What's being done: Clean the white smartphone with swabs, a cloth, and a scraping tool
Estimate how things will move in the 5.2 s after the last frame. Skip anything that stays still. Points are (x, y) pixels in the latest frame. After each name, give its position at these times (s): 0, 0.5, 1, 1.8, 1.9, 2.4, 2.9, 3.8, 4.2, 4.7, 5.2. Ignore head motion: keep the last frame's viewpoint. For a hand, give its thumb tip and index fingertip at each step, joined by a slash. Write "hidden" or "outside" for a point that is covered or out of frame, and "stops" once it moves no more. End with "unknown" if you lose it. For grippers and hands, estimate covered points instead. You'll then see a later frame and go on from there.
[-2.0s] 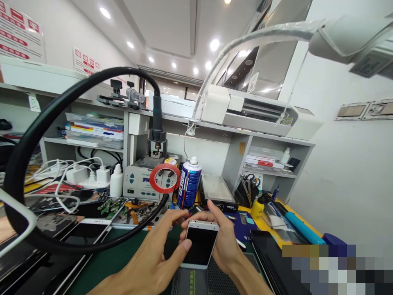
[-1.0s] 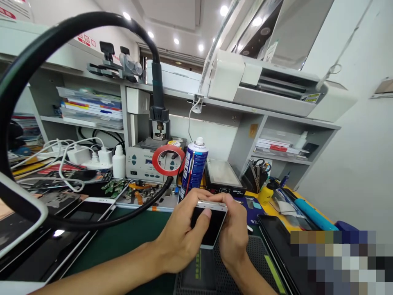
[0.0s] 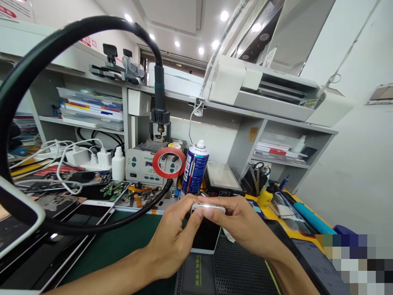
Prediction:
white smartphone: (206, 230) (207, 231) (207, 231) (199, 224) (200, 224) (200, 225) (196, 215) (205, 228) (205, 226) (204, 226) (205, 232)
left hand: (205, 211)/(215, 209) (204, 214)/(215, 216) (203, 212)/(211, 212) (206, 221)/(215, 196) (205, 223)/(216, 198) (198, 217)/(218, 209) (190, 195)/(216, 203) (215, 241)/(221, 236) (215, 243)/(219, 238) (216, 247)/(220, 241) (208, 240)/(213, 253)
right hand: (207, 210)/(195, 195) (209, 216)/(195, 201) (212, 214)/(198, 200) (204, 204)/(204, 184) (204, 203)/(203, 186) (208, 197)/(209, 191) (213, 196)/(209, 194) (200, 215)/(200, 216) (195, 221)/(192, 226) (195, 223)/(185, 214) (189, 244)/(184, 229)

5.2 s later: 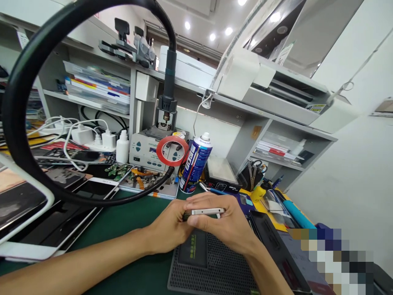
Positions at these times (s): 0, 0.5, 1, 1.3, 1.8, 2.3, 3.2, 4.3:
white smartphone: (204, 214) (201, 205) (200, 208) (197, 200) (183, 196) (183, 201) (191, 201) (195, 209)
blue-handled scraping tool: hidden hidden hidden hidden (223, 193) (220, 195) (230, 171) (235, 171)
left hand: (205, 221)/(208, 233) (200, 215)/(211, 197) (191, 214)/(210, 197) (198, 208)/(206, 196) (193, 194)/(192, 195) (193, 200)/(194, 200) (199, 208)/(193, 214) (201, 214)/(192, 220)
right hand: (190, 221)/(187, 209) (185, 224)/(192, 187) (206, 200)/(196, 198) (226, 177)/(204, 187) (233, 186)/(231, 187) (229, 199)/(226, 195) (221, 181)/(220, 169) (227, 185)/(226, 173)

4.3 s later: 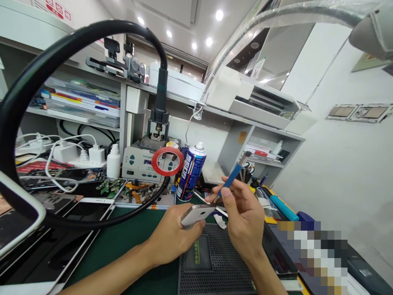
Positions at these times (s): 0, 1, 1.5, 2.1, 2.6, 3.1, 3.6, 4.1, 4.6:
white smartphone: (197, 216) (195, 213) (194, 211) (197, 212) (197, 211) (196, 208) stops
blue-handled scraping tool: (232, 178) (239, 179) (239, 181) (231, 183) (239, 181) (236, 181) (227, 179) (230, 180) (234, 181)
left hand: (204, 220)/(196, 227) (207, 219)/(203, 221) (206, 219)/(202, 219) (207, 222)/(196, 229) (208, 216)/(205, 217) (204, 213)/(202, 222) (204, 216)/(198, 227) (205, 215)/(202, 228) (206, 215)/(201, 229)
right hand: (225, 191)/(223, 180) (228, 189)/(229, 182) (223, 192)/(220, 192) (214, 196)/(211, 191) (224, 190)/(220, 189) (221, 190)/(217, 187) (212, 191)/(206, 185) (219, 189)/(213, 181) (225, 188)/(219, 182)

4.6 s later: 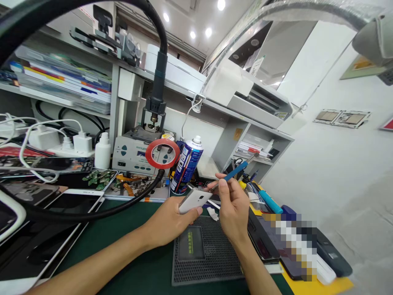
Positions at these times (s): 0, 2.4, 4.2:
right hand: (223, 181)/(217, 176) (217, 182)/(216, 184) (210, 182)/(213, 185)

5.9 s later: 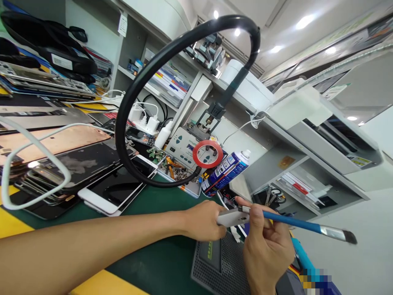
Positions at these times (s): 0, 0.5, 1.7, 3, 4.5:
white smartphone: (232, 218) (228, 206) (223, 205) stops
blue-handled scraping tool: (292, 221) (276, 231) (258, 226) (264, 234) (256, 233)
left hand: (224, 231)/(220, 229) (226, 226)/(225, 227) (225, 222)/(225, 223) (222, 222)/(224, 224) (222, 224)/(221, 224)
right hand: (254, 206)/(253, 206) (254, 210)/(253, 207) (238, 208)/(237, 205) (244, 214)/(245, 208) (236, 213)/(233, 209)

